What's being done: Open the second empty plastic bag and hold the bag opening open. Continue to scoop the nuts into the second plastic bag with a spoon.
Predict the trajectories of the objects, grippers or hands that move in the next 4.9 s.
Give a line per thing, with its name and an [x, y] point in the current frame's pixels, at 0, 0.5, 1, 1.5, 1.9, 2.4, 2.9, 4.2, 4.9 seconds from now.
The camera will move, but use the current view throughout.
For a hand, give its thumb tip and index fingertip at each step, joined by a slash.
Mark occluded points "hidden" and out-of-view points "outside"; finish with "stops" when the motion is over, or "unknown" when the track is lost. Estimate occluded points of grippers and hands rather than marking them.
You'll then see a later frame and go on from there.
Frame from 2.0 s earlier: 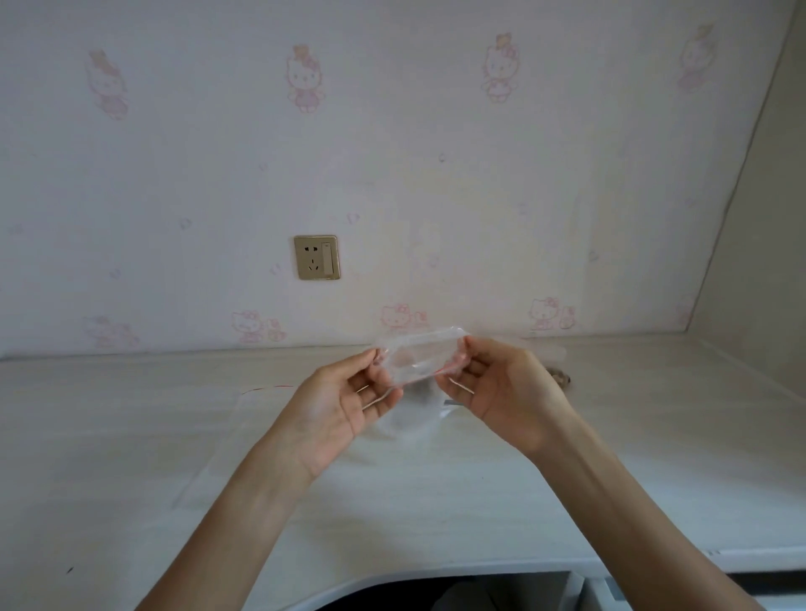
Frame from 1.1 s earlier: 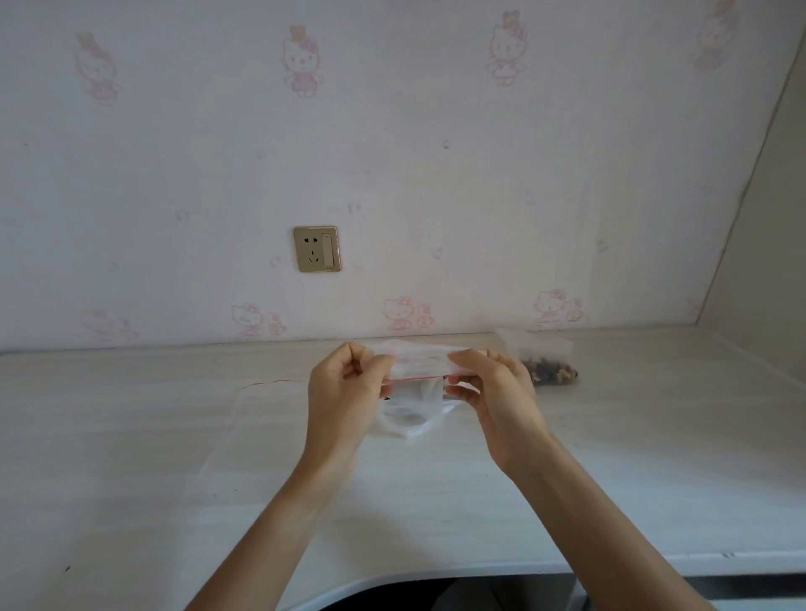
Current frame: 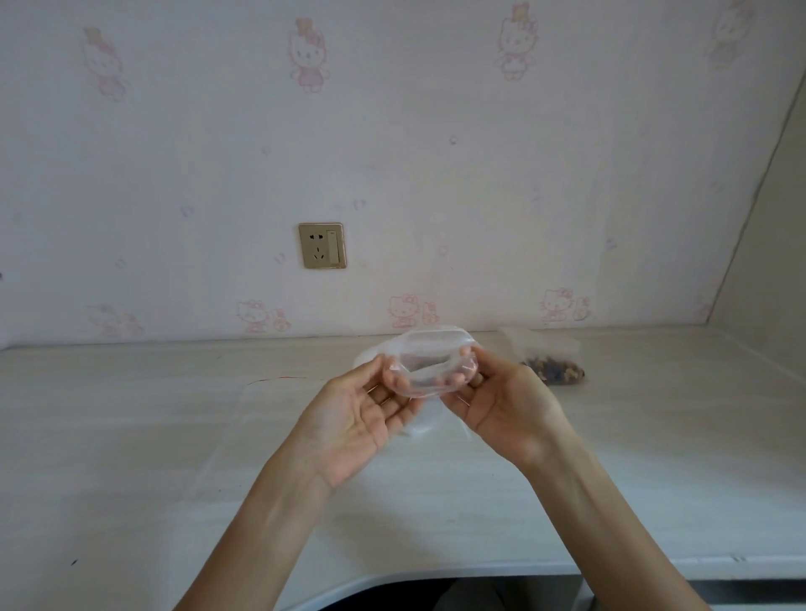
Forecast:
clear zip bag with red seal: [431, 365] [422, 373] [426, 375] [425, 370] [429, 382] [421, 386] [426, 405] [418, 453] [425, 456]
white plastic bag of mixed nuts: [411, 393] [411, 393] [411, 393] [411, 393] [411, 393] [411, 393] [411, 393] [411, 393] [422, 374]
left hand: [393, 361]/[402, 364] [410, 380]/[395, 380] [388, 382]/[373, 378] [386, 364]/[392, 365] [399, 371]/[405, 379] [384, 372]/[370, 378] [369, 407]/[400, 407] [411, 457]/[406, 435] [403, 360]/[378, 364]
right hand: [461, 350]/[455, 354] [437, 380]/[456, 380] [463, 374]/[478, 373] [460, 362]/[449, 360] [465, 363]/[442, 360] [467, 388]/[477, 387] [463, 394]/[458, 370] [446, 452]/[438, 446] [461, 394]/[467, 392]

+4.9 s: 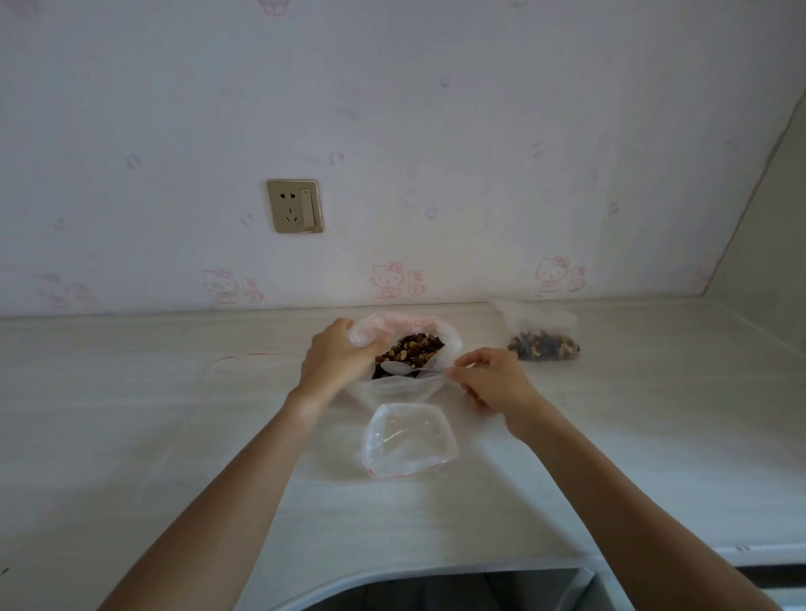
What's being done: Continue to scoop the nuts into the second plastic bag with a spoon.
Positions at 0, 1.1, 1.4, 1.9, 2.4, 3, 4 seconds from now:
metal spoon: [426, 369] [434, 356] [433, 362] [442, 347] [458, 379] [454, 407] [434, 361]
left hand: [386, 335]/[359, 339] [373, 341]/[378, 333] [370, 341]/[375, 334] [387, 343]/[361, 318] [390, 411]/[376, 411] [386, 399]/[386, 408] [374, 357]/[360, 370]
right hand: [449, 371]/[455, 369] [450, 343]/[437, 350] [457, 351]/[441, 356] [474, 337]/[457, 342] [506, 357]/[490, 369] [478, 393]/[463, 411] [457, 333]/[445, 349]

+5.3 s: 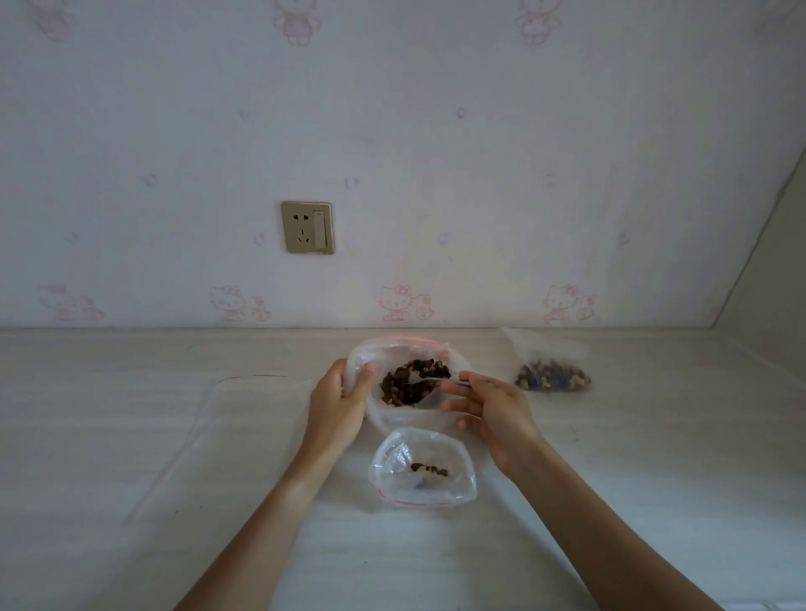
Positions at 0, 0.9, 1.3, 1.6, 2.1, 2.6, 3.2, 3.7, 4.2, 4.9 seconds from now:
metal spoon: [443, 380] [469, 444] [456, 450] [469, 407] [442, 384] [446, 388] [439, 380] [437, 381] [442, 377] [476, 437]
left hand: [371, 363]/[364, 388] [395, 438]/[393, 448] [395, 438]/[386, 446] [386, 421]/[374, 431] [389, 363]/[346, 364] [387, 376]/[388, 380] [398, 392]/[394, 373] [381, 386]/[380, 373] [370, 359]/[363, 377] [405, 437]/[391, 439]
right hand: [472, 379]/[456, 380] [511, 416]/[489, 433] [495, 433]/[472, 443] [519, 388]/[496, 400] [457, 349]/[450, 371] [470, 368]/[454, 384] [458, 361]/[442, 373] [458, 372]/[440, 379] [474, 369]/[456, 376] [528, 400]/[504, 422]

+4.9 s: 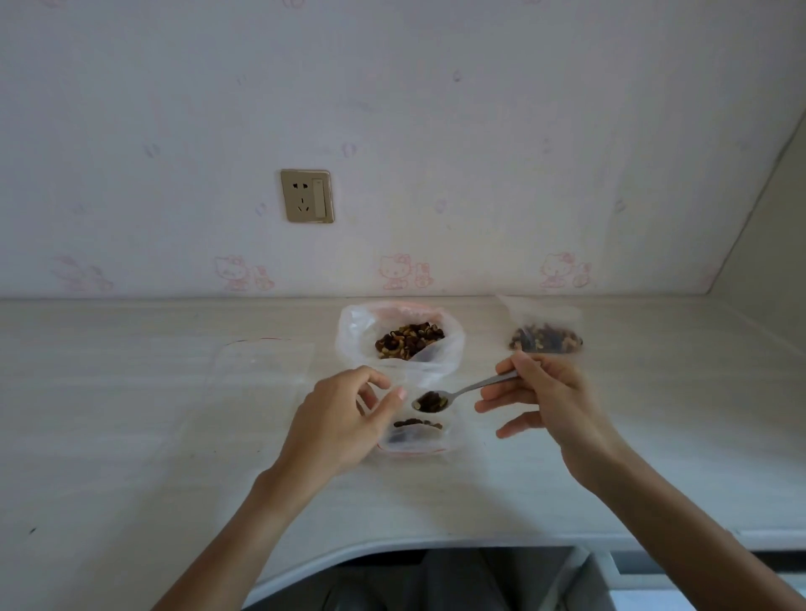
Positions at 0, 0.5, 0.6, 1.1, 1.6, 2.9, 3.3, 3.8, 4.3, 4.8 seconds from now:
metal spoon: [469, 388] [465, 402] [469, 386] [450, 330] [432, 330] [450, 330] [464, 329] [441, 399] [454, 379] [451, 333]
left hand: [401, 388]/[389, 391] [394, 386]/[393, 395] [394, 385]/[389, 392] [375, 309]/[361, 291] [386, 316]/[380, 335] [391, 309]/[390, 306] [374, 329]/[376, 322] [392, 377]/[397, 385] [389, 378]/[393, 385] [381, 324]/[337, 329]
right hand: [517, 353]/[495, 374] [494, 389]/[480, 396] [506, 359]/[487, 377] [479, 309]/[465, 322] [441, 299]/[443, 314] [478, 319]/[461, 329] [504, 310]/[483, 326] [472, 371]/[456, 387] [494, 347]/[477, 365] [484, 309]/[466, 326]

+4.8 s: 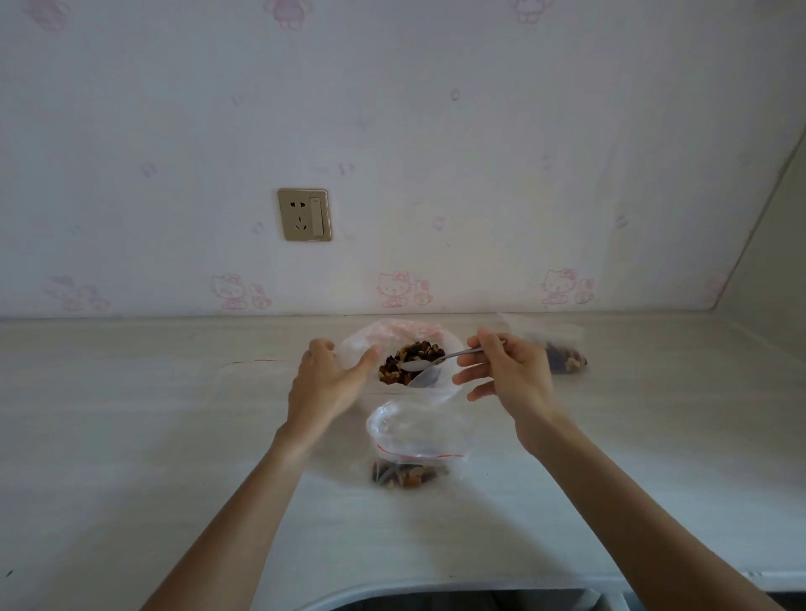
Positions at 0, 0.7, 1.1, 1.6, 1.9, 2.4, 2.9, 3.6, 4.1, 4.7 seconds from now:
metal spoon: [451, 355] [433, 363] [427, 360] [434, 356] [435, 358] [438, 359] [464, 361] [471, 410] [446, 349] [432, 354]
left hand: [379, 346]/[334, 350] [375, 374]/[369, 357] [375, 359]/[379, 354] [380, 357]/[384, 359] [380, 356]/[382, 361] [363, 347]/[357, 353] [370, 368]/[357, 362] [387, 403]/[375, 418] [371, 331]/[336, 309] [387, 335]/[385, 329]
right hand: [484, 331]/[466, 349] [451, 347]/[439, 360] [440, 338]/[429, 359] [448, 338]/[439, 350] [457, 346]/[442, 355] [461, 350]/[447, 361] [506, 335]/[489, 353] [503, 385]/[488, 396] [477, 322]/[462, 338] [436, 335]/[428, 347]

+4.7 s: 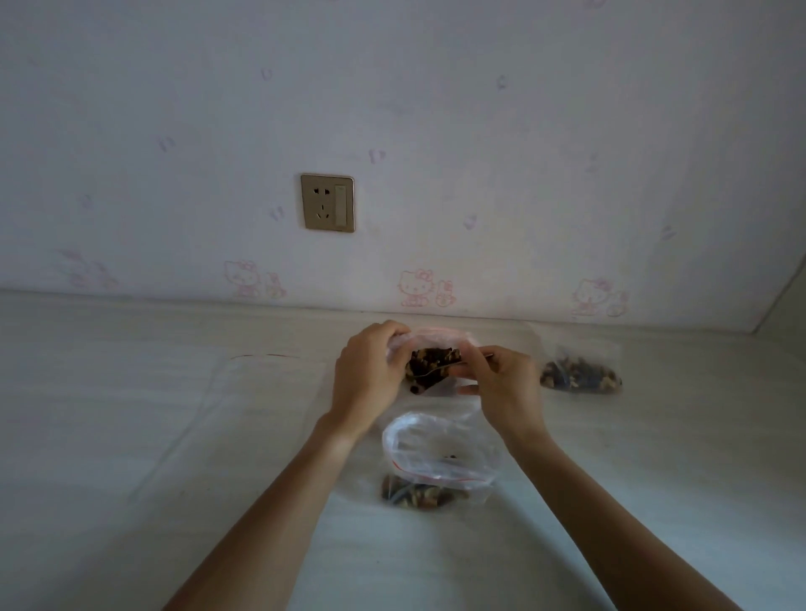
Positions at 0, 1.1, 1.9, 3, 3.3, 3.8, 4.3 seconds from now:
metal spoon: [458, 363] [463, 364] [502, 409] [470, 366] [461, 377] stops
left hand: [410, 338]/[408, 332] [413, 329]/[412, 323] [415, 395]/[401, 410] [405, 350]/[367, 347] [398, 372]/[395, 360] [412, 365]/[406, 355] [402, 355]/[401, 351]
right hand: [464, 343]/[454, 355] [489, 354]/[473, 363] [553, 369]/[533, 393] [496, 334]/[484, 357] [472, 357]/[466, 376] [472, 355]/[466, 366] [484, 360]/[471, 371]

